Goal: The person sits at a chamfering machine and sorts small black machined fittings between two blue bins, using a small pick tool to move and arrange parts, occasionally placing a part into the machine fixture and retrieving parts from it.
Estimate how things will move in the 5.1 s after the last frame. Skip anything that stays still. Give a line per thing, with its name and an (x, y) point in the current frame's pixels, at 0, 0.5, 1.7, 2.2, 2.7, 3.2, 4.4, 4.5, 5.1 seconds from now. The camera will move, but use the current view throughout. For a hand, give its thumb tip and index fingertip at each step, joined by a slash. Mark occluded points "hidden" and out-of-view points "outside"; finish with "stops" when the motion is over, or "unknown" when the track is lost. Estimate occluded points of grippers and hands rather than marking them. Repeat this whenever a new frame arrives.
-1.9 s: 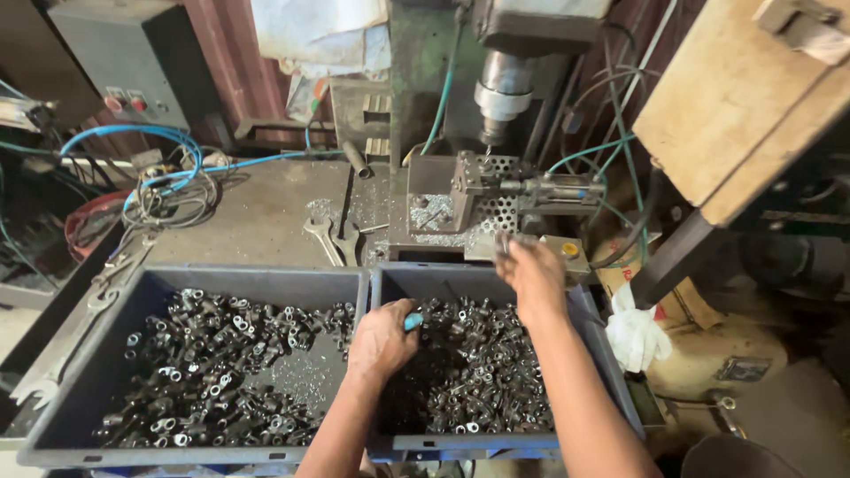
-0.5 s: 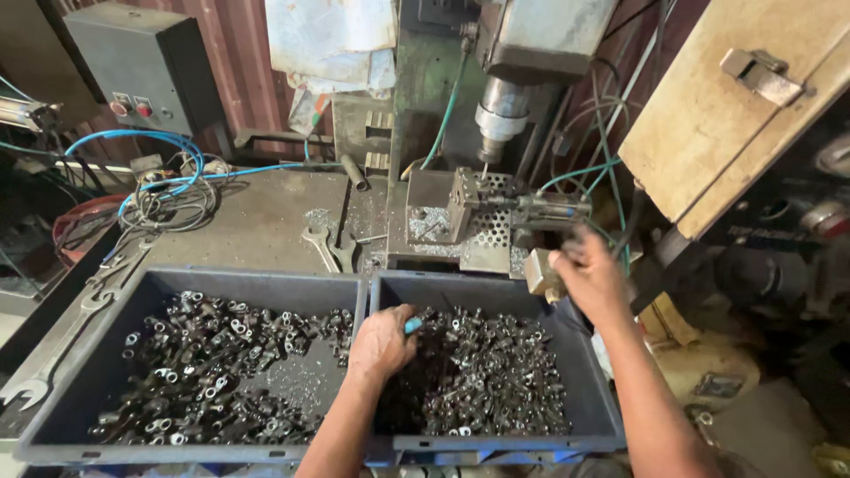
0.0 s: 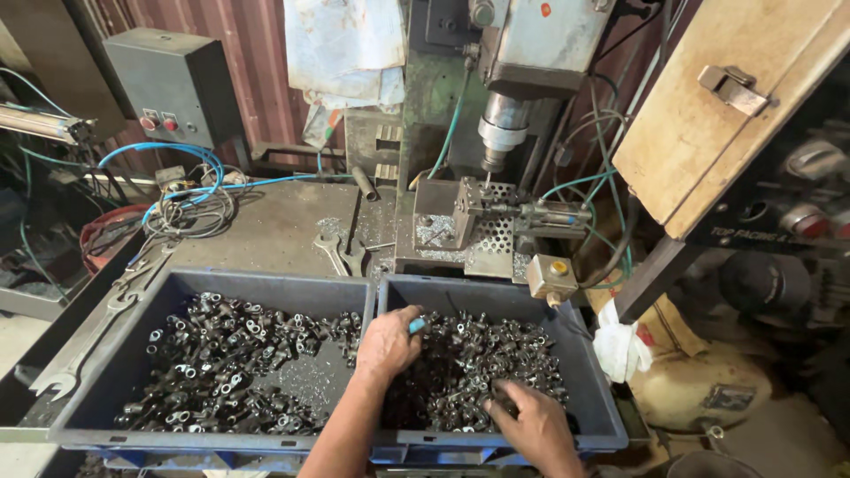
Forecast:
blue-handled metal pick tool: (424, 320) (237, 334) (208, 380) (223, 333) (483, 341) (486, 337) (421, 288) (398, 317) (423, 329)
small black machined fitting: (498, 208) (498, 208) (498, 208) (498, 208) (498, 208) (498, 208) (455, 277) hidden hidden
small black machined fitting: hidden hidden hidden (262, 366) (525, 387) (531, 377) (526, 383) (526, 380) (491, 257)
left hand: (420, 331)/(419, 312) (237, 341)/(247, 324) (219, 389)/(217, 393) (263, 367)/(249, 359) (499, 378)/(492, 368) (505, 370)/(500, 362) (414, 299)/(416, 290) (404, 321)/(401, 310) (414, 340)/(418, 322)
right hand: (488, 402)/(495, 377) (492, 398)/(502, 376) (496, 395)/(504, 382) (491, 395)/(500, 381) (490, 399)/(494, 374) (490, 393)/(492, 373) (495, 396)/(493, 388) (502, 395)/(498, 386) (500, 263)/(500, 260)

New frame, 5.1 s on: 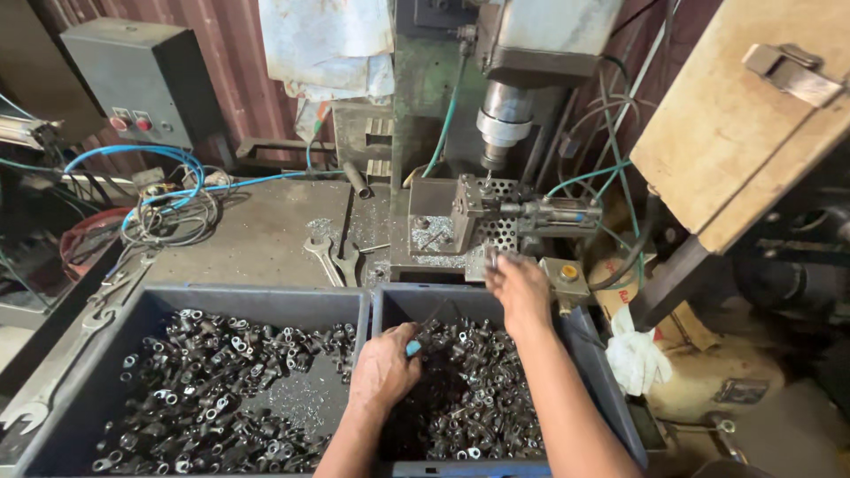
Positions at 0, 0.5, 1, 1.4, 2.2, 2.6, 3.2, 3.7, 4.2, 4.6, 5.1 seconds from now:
blue-handled metal pick tool: (422, 336) (426, 334) (424, 332) (425, 330) (379, 323) (220, 349) (220, 368) (222, 364) (226, 368) (213, 373) (211, 375)
small black machined fitting: (494, 260) (497, 215) (501, 207) stops
left hand: (413, 349)/(417, 329) (415, 354)/(420, 330) (415, 347)/(420, 326) (415, 347)/(419, 327) (385, 329)/(388, 308) (220, 376)/(222, 384) (227, 385)/(226, 400) (226, 377)/(227, 393) (234, 386)/(230, 402) (220, 390)/(219, 402) (214, 394)/(212, 408)
right hand: (502, 262)/(502, 258) (507, 214)/(510, 218) (504, 237)/(508, 223) (556, 281)/(566, 262) (504, 397)/(528, 358) (504, 402)/(526, 361) (509, 399)/(518, 372) (507, 398)/(518, 372) (506, 396)/(516, 370) (501, 397)/(508, 368) (500, 399)/(507, 373)

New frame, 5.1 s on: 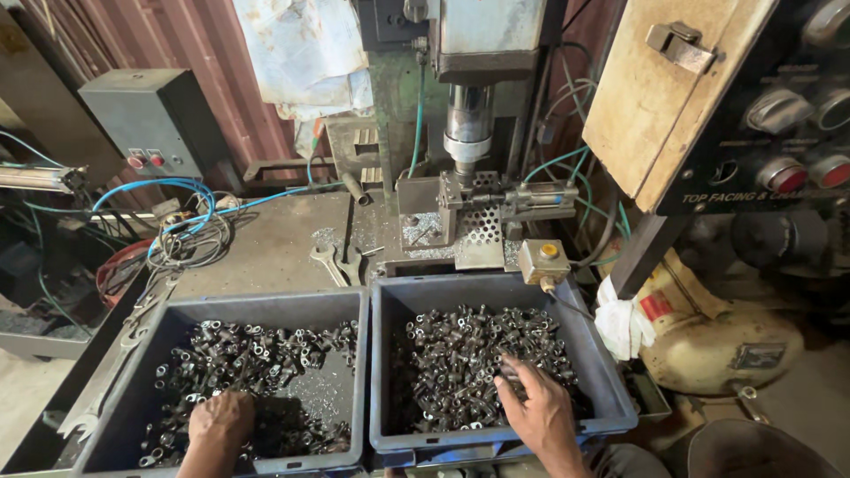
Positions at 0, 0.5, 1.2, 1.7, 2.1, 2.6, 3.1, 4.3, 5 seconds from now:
blue-handled metal pick tool: (236, 385) (243, 384) (277, 353) (491, 335) (466, 323) (448, 214) (407, 254) (425, 326) (427, 320)
small black machined fitting: (482, 198) (482, 198) (482, 198) (482, 198) (482, 198) (482, 198) (417, 257) hidden hidden
small black machined fitting: hidden hidden (300, 356) (516, 364) (511, 366) (508, 369) (502, 358) (484, 212) (480, 198)
left hand: (241, 402)/(240, 416) (243, 403)/(244, 413) (299, 363)/(298, 355) (507, 360)/(502, 349) (475, 337)/(474, 308) (436, 214)/(435, 218) (410, 269)/(410, 260) (419, 343)/(418, 327) (416, 336)/(419, 323)
right hand: (499, 381)/(504, 356) (501, 380)/(506, 354) (498, 382)/(505, 358) (514, 373)/(504, 362) (495, 382)/(492, 367) (483, 385)/(489, 374) (493, 380)/(495, 359) (496, 209)/(501, 208) (548, 264)/(557, 238)

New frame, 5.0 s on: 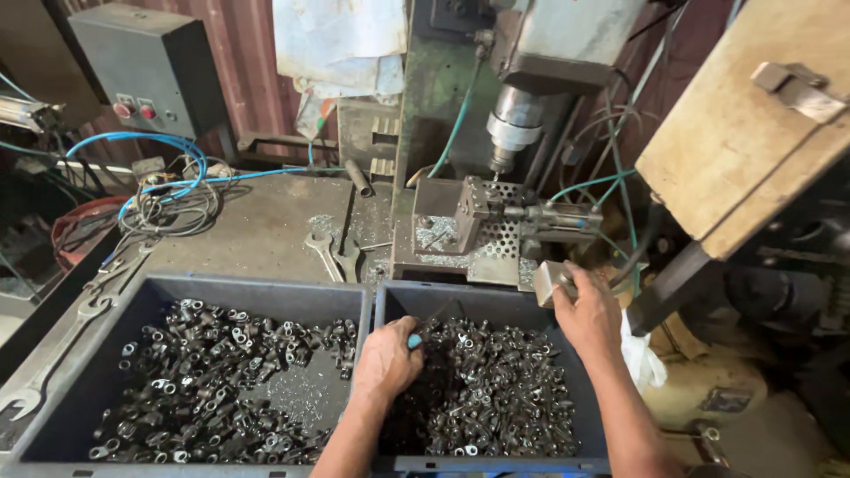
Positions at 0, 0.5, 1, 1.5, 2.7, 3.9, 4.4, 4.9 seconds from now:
blue-handled metal pick tool: (426, 328) (425, 324) (360, 304) (237, 339) (251, 316) (441, 258) (473, 220) (433, 215)
small black machined fitting: (503, 210) (503, 210) (503, 210) (503, 210) (503, 210) (503, 210) (503, 210) (444, 228)
small black machined fitting: hidden hidden hidden hidden (285, 343) (523, 389) (518, 393) (521, 386)
left hand: (413, 343)/(417, 331) (414, 337)/(414, 325) (377, 308)/(371, 294) (244, 368)/(242, 379) (282, 337)/(269, 340) (449, 269)/(449, 254) (458, 222)/(452, 226) (440, 228)/(435, 220)
right hand: (556, 288)/(568, 263) (524, 358)/(559, 316) (502, 397)/(526, 356) (501, 402)/(514, 374) (495, 402)/(505, 371) (500, 396)/(502, 379) (485, 403)/(492, 387) (501, 397)/(504, 374)

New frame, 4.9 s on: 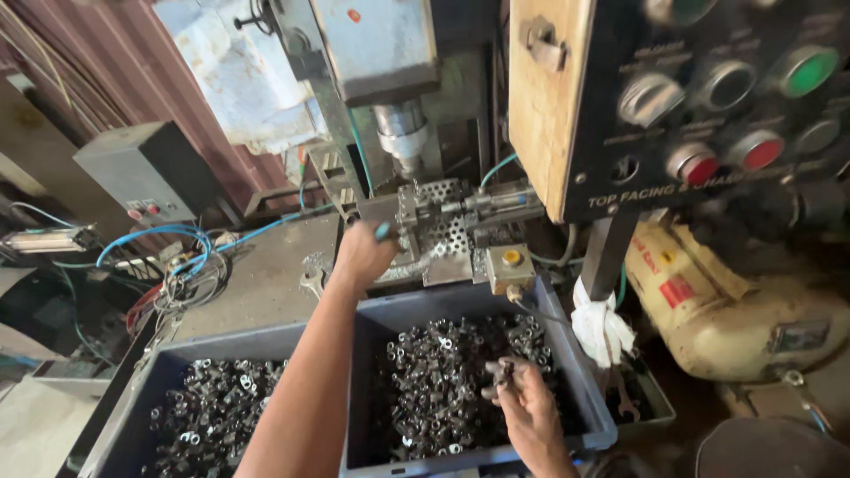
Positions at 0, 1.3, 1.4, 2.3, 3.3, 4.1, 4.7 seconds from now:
blue-handled metal pick tool: (388, 230) (402, 331) (403, 331) (406, 325) (396, 316) (276, 404) (289, 429)
small black machined fitting: (502, 374) (462, 217) (459, 217) (442, 207) stops
left hand: (396, 240)/(393, 233) (399, 344)/(399, 331) (399, 343)/(398, 331) (402, 339)/(398, 327) (398, 329)/(392, 313) (276, 430)/(278, 437) (278, 448)/(276, 448)
right hand: (500, 387)/(500, 363) (477, 209)/(482, 207) (473, 208)/(476, 207) (528, 267)/(541, 233) (507, 381)/(528, 333) (494, 391)/(506, 352) (491, 392)/(496, 361)

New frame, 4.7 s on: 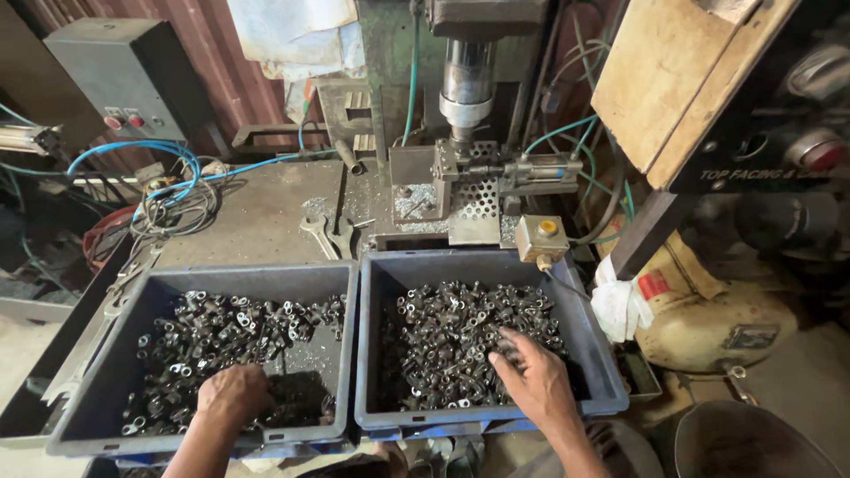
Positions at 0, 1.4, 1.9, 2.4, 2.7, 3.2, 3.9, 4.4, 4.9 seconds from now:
blue-handled metal pick tool: (272, 374) (247, 353) (495, 319) (424, 254) (443, 190) (452, 185) (387, 301) (412, 305) (417, 306)
small black machined fitting: hidden (261, 372) (515, 337) (508, 335) (504, 338) (498, 337) (501, 334) (486, 216) (488, 183)
left hand: (261, 393)/(257, 393) (266, 368)/(250, 365) (510, 352)/(501, 342) (427, 259)/(425, 240) (439, 193)/(430, 194) (438, 185)/(432, 193) (395, 302)/(394, 293) (410, 312)/(410, 299) (415, 309)/(413, 301)
right hand: (494, 358)/(501, 330) (493, 354)/(500, 327) (509, 337)/(501, 322) (497, 347)/(498, 336) (495, 351)/(495, 331) (497, 350)/(495, 341) (507, 347)/(504, 336) (497, 224)/(495, 220) (494, 175)/(499, 175)

